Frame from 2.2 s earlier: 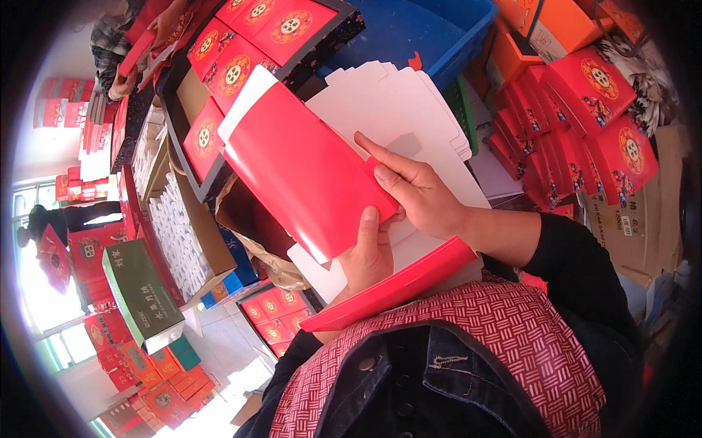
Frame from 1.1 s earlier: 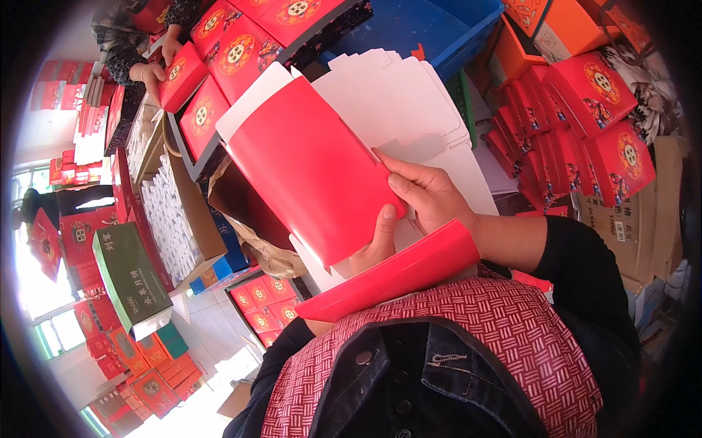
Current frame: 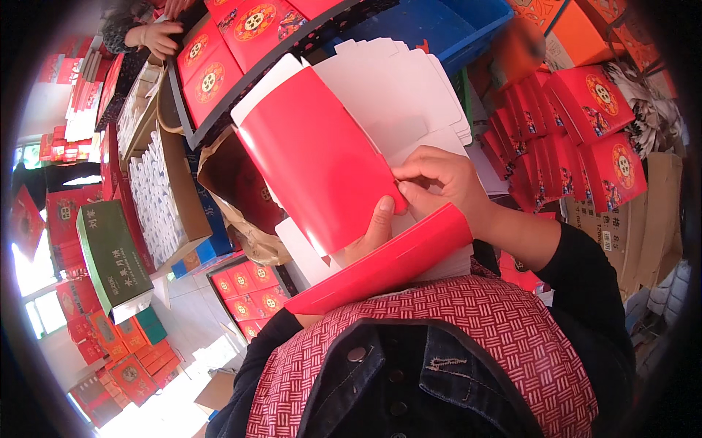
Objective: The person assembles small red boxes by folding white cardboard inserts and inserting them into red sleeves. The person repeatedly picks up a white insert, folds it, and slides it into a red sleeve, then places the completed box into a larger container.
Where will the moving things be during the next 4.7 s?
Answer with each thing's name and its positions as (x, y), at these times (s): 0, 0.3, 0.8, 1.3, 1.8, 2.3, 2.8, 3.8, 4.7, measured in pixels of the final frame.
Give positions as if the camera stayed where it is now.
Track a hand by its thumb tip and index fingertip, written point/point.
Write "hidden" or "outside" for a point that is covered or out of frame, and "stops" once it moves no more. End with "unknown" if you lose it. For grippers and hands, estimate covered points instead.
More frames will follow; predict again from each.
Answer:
small red printed box: (317, 160) (321, 156) (343, 145) (338, 174) (312, 200) (310, 169) (278, 202) (276, 211) (300, 189)
left hand: (378, 197)/(374, 178) (376, 197)/(376, 180) (389, 201)/(396, 187) (302, 193)/(252, 161) (298, 151)/(284, 118) (297, 147)/(305, 129) (294, 163)/(287, 148) (293, 171)/(278, 142) (307, 162)/(302, 139)
right hand: (407, 182)/(392, 170) (410, 187)/(389, 162) (379, 178)/(370, 134) (382, 195)/(379, 155) (392, 126)/(375, 75) (404, 102)/(394, 75) (321, 136)/(301, 124) (333, 133)/(303, 131) (366, 102)/(360, 93)

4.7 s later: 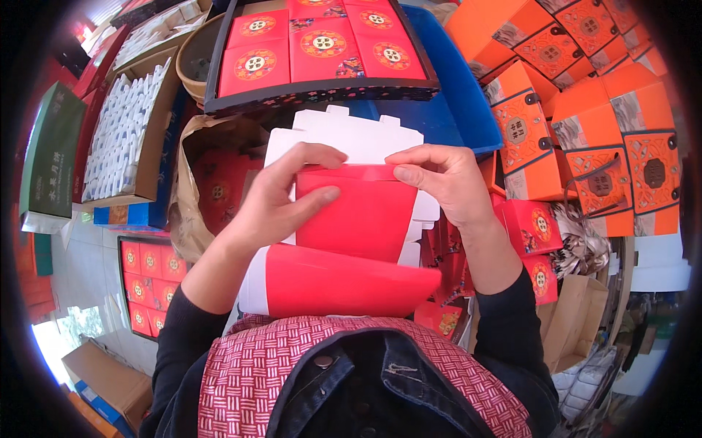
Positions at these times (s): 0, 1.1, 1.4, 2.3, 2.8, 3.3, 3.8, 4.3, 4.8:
small red printed box: (354, 210) (303, 207) (275, 237) (283, 246) (302, 250) (299, 261) (306, 267) (287, 159) (351, 240)
small white plastic packet: hidden hidden hidden (159, 120) (424, 269) hidden hidden hidden hidden
left hand: (331, 189)/(340, 170) (320, 171)/(306, 144) (254, 179)/(254, 181) (115, 120)/(124, 125) (253, 217)/(250, 173) (256, 241)/(247, 216) (272, 285)/(269, 243) (264, 221)/(266, 183) (310, 206)/(313, 174)
right hand: (396, 170)/(391, 161) (399, 163)/(384, 131) (399, 183)/(384, 168) (380, 239)/(387, 116) (440, 270)/(432, 250) (404, 276)/(403, 291) (369, 320)/(361, 316) (396, 245)/(446, 147) (404, 218)/(399, 182)

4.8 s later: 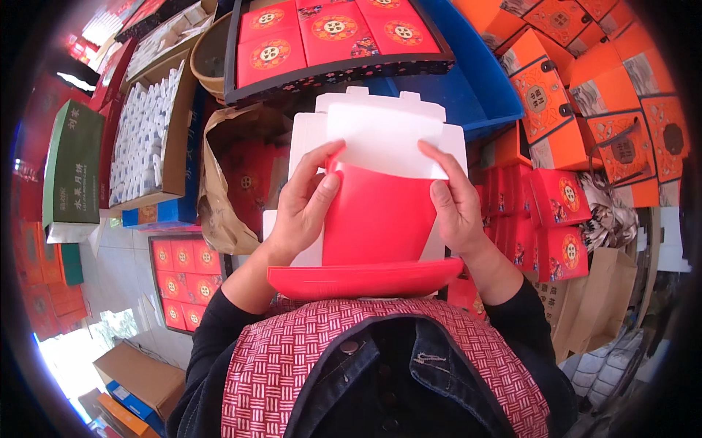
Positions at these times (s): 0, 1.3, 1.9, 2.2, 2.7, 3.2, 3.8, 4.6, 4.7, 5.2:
small red printed box: (380, 211) (383, 198) (384, 202) (382, 201) (378, 206) (387, 202) (371, 202) (325, 119) (332, 132) (359, 158)
flat white and red box blank: (364, 274) (364, 274) (364, 274) (364, 274) (364, 274) (364, 274) (364, 274) (364, 274) (367, 260) (389, 260)
left hand: (337, 179)/(338, 148) (346, 187)/(333, 143) (349, 184)/(350, 164) (348, 185)/(349, 166) (354, 191)/(342, 170) (380, 198)/(364, 157) (339, 134)/(344, 140) (300, 141)/(307, 139) (301, 152)/(306, 147) (331, 193)/(326, 163)
right hand: (430, 185)/(422, 151) (382, 164)/(366, 147) (405, 153)/(386, 146) (412, 167)/(400, 159) (428, 186)/(415, 164) (422, 183)/(409, 181) (406, 178)/(390, 159) (454, 231)/(438, 215) (433, 290)/(428, 280) (432, 233)/(429, 215)

